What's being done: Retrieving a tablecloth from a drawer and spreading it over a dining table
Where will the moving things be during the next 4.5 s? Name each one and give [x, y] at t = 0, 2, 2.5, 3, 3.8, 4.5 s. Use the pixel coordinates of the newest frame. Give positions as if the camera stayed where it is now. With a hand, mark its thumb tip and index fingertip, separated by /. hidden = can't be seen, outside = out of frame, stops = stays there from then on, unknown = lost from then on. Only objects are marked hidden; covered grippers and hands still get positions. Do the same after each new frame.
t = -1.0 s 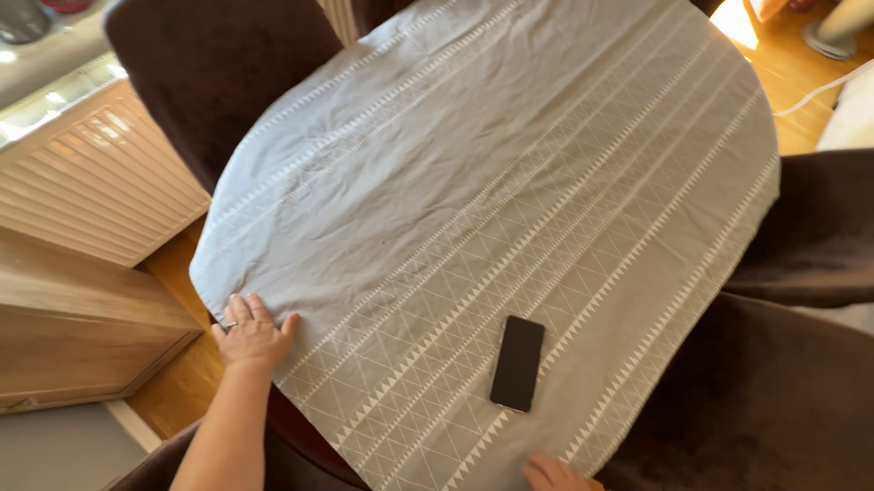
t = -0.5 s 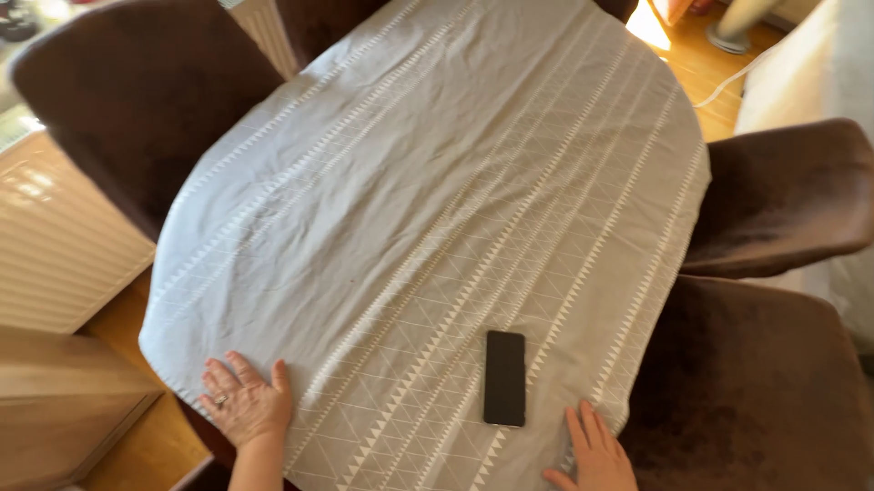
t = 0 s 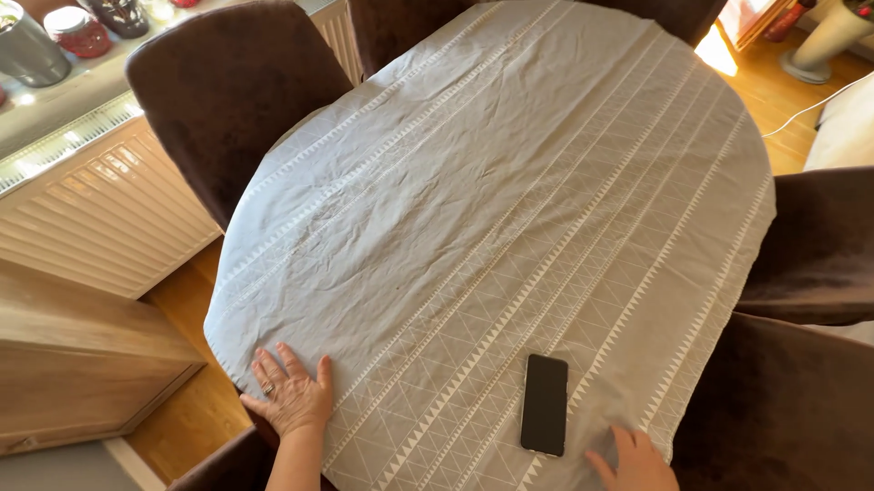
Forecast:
grey patterned tablecloth: [489, 245] [488, 230] [509, 225] [527, 223] [534, 226] [534, 226]
black smartphone: [545, 405] [545, 405] [545, 405] [545, 405] [541, 397] [522, 451]
right hand: [590, 451]/[613, 430] [592, 366]/[630, 334] stops

